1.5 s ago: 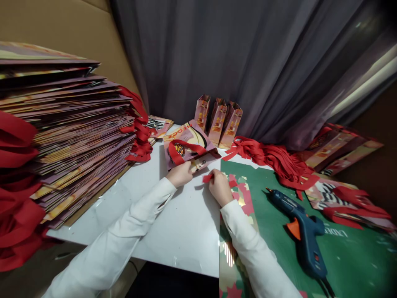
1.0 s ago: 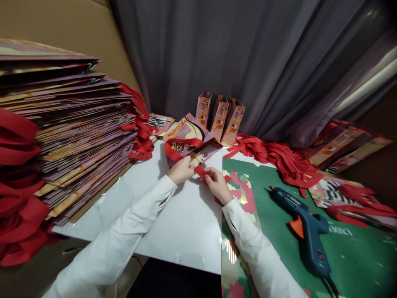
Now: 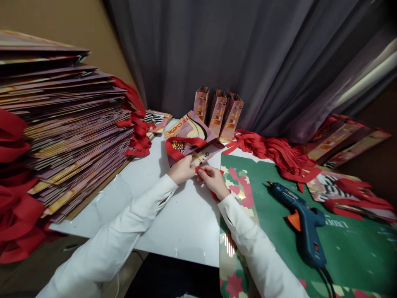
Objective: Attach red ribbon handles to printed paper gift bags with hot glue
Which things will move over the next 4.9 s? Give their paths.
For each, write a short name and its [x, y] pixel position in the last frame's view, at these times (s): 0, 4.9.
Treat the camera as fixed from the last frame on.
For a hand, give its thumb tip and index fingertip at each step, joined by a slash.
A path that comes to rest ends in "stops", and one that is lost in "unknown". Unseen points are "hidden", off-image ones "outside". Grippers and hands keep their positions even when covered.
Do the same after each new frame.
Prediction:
red ribbon handle: [208, 182] [210, 191]

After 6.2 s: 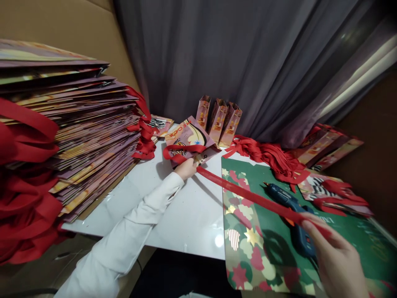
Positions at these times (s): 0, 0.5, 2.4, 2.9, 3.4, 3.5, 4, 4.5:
pink butterfly-print gift bag: [189, 141] [194, 149] [194, 146] [195, 147] [196, 147] [197, 147] [200, 150] [203, 154]
red ribbon handle: [251, 196] [213, 203] [214, 207] [215, 208] [214, 212] [215, 212] [215, 213] [216, 217]
left hand: [198, 164]/[197, 162] [202, 172]/[200, 168] [205, 170]/[201, 164] unknown
right hand: [303, 221]/[301, 218] [210, 171]/[211, 173] [210, 172]/[210, 178] [210, 170]/[210, 176] [211, 170]/[211, 177] [211, 170]/[210, 177] [213, 167]/[212, 176] [219, 172]/[221, 167]

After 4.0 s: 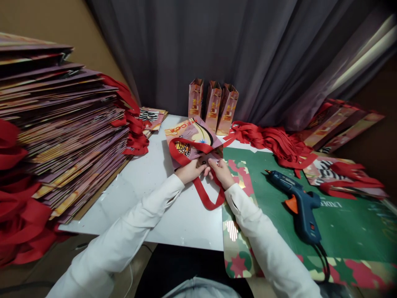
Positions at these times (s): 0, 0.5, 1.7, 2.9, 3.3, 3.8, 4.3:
pink butterfly-print gift bag: [193, 141] [197, 145] [206, 148] stops
red ribbon handle: [212, 206] [214, 209] [214, 197] [213, 221] stops
left hand: [205, 163]/[205, 160] [194, 173]/[200, 173] [192, 190]/[205, 183] [189, 193]/[206, 184] stops
right hand: [207, 159]/[208, 168] [215, 163]/[218, 158] [198, 214]/[198, 196] [220, 203]/[220, 189] [247, 204]/[245, 190] [241, 192]/[239, 182] [295, 207]/[301, 207]

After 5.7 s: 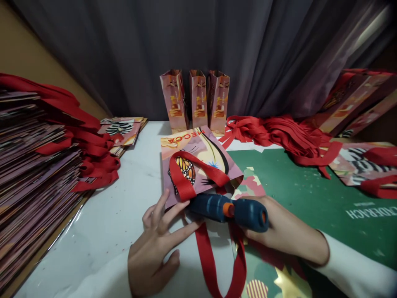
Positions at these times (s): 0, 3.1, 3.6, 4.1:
blue hot glue gun: [228, 209] [276, 206] [230, 206] [240, 201]
left hand: [173, 244]/[200, 223] [170, 257]/[200, 225] [168, 254]/[200, 226] [168, 254]/[200, 225]
right hand: [251, 231]/[245, 227] [279, 224]/[270, 221] [238, 223]/[237, 215] [249, 219]/[249, 215]

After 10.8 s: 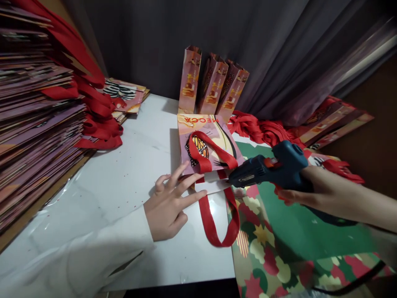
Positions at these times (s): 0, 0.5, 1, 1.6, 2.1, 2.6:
blue hot glue gun: [280, 171] [295, 183] [305, 192] [312, 194] stops
left hand: [180, 210]/[207, 193] [181, 208]/[209, 191] [194, 186]/[199, 186] [190, 178]/[201, 175] [187, 179]/[194, 183] [189, 179]/[202, 175]

